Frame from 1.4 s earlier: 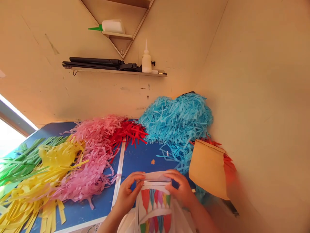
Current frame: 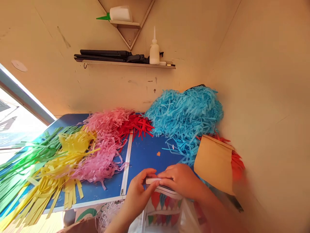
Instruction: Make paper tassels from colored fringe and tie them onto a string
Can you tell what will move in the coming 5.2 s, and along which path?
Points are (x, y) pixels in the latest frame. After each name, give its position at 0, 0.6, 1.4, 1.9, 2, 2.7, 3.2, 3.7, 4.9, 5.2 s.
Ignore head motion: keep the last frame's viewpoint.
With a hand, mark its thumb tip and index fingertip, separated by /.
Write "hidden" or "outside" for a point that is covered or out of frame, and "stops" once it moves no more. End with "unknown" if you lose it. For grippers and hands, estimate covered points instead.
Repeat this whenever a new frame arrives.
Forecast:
white packet with tassel garland picture: (163, 211) (155, 221) (155, 226) (166, 221) (169, 215) (190, 215) (194, 217) (194, 218) (181, 216) (175, 216)
brown paper envelope: (214, 163) (214, 163) (214, 163) (214, 163) (214, 163) (214, 163) (214, 163) (214, 163) (207, 159) (217, 173)
left hand: (157, 182)/(156, 174) (153, 189)/(154, 183) (150, 185)/(155, 184) (165, 191)/(155, 184) (168, 195)/(165, 176) (174, 184)/(174, 175) (179, 185)/(183, 184) (176, 193)/(182, 187) unknown
right hand: (160, 180)/(155, 181) (159, 180)/(155, 177) (157, 186)/(157, 189) (171, 189)/(167, 181) (174, 191)/(169, 184) (178, 188)/(179, 192) (176, 191)/(177, 193) (177, 193)/(174, 179) (227, 145)/(224, 138) (254, 182)/(236, 160)

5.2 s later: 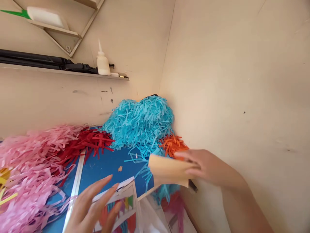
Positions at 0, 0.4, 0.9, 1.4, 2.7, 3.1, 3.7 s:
white packet with tassel garland picture: (122, 212) (122, 212) (122, 212) (122, 212) (122, 212) (122, 212) outside
brown paper envelope: (170, 171) (172, 226) outside outside outside (115, 145) (105, 165)
left hand: (113, 207)/(116, 188) (158, 199)/(160, 209) (152, 199)/(157, 210) (154, 203)/(158, 211) (139, 186)/(146, 187) (78, 159)/(79, 158) (115, 198)/(120, 196)
right hand: (186, 168)/(174, 155) (176, 206)/(167, 186) (164, 201)/(158, 200) (157, 201)/(163, 204) (190, 229)/(180, 218) (169, 191)/(176, 162) (124, 206)/(136, 167)

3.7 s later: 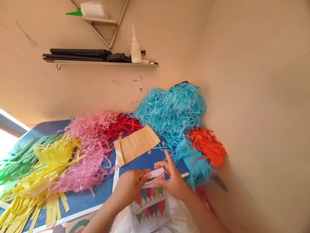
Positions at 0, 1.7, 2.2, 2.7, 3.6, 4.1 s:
white packet with tassel garland picture: (150, 203) (160, 197) (164, 194) (166, 196) (170, 196) (173, 197)
left hand: (149, 174)/(152, 173) (145, 207)/(153, 200) (148, 207)/(154, 199) (151, 208)/(157, 196) (152, 211)/(158, 201) (153, 209)/(160, 200)

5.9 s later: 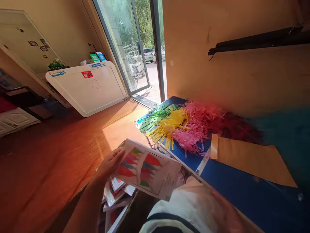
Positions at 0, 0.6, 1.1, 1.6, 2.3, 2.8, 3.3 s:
white packet with tassel garland picture: (147, 170) (169, 183) (169, 189) (124, 167) (135, 155) hidden hidden
brown paper envelope: (249, 159) (249, 159) (249, 159) (249, 159) (249, 159) (246, 149) (208, 181)
left hand: (129, 150)/(133, 153) (135, 175)/(132, 179) unknown
right hand: (212, 206)/(210, 191) (239, 218)/(223, 183) (204, 198)/(197, 201) (198, 197)/(189, 203) (233, 169)/(236, 163) (270, 168)/(253, 153) (235, 221)/(218, 207)

